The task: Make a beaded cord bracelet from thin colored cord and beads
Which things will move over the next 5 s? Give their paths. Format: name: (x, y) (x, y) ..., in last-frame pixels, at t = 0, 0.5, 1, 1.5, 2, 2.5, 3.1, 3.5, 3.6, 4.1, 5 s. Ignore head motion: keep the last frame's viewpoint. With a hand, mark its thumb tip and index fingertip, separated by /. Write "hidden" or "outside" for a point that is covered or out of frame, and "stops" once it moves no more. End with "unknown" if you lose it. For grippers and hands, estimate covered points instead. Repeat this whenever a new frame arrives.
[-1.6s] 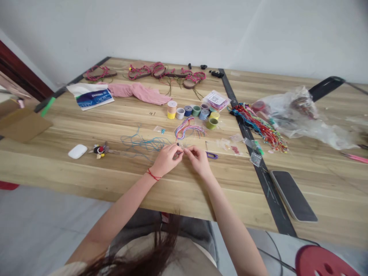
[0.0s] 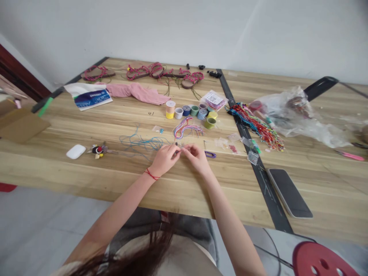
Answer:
right hand: (182, 149)/(183, 150) (186, 147)/(188, 150) (199, 141)/(200, 144) (188, 144)/(187, 147) (182, 150)/(182, 152) (183, 149)/(183, 151) (200, 141)/(201, 143) (191, 144)/(192, 147) (189, 145)/(189, 148) (182, 151)/(183, 152) (186, 147)/(185, 147)

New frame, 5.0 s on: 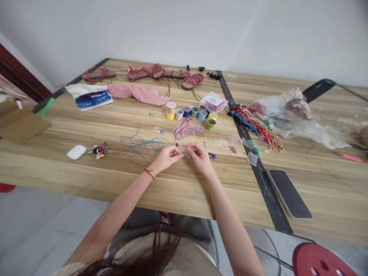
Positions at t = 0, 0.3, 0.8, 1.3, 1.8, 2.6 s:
right hand: (186, 148)/(185, 147) (198, 143)/(196, 141) (202, 144)/(203, 140) (181, 152)/(180, 152) (183, 153)/(183, 153) (184, 152)/(184, 153)

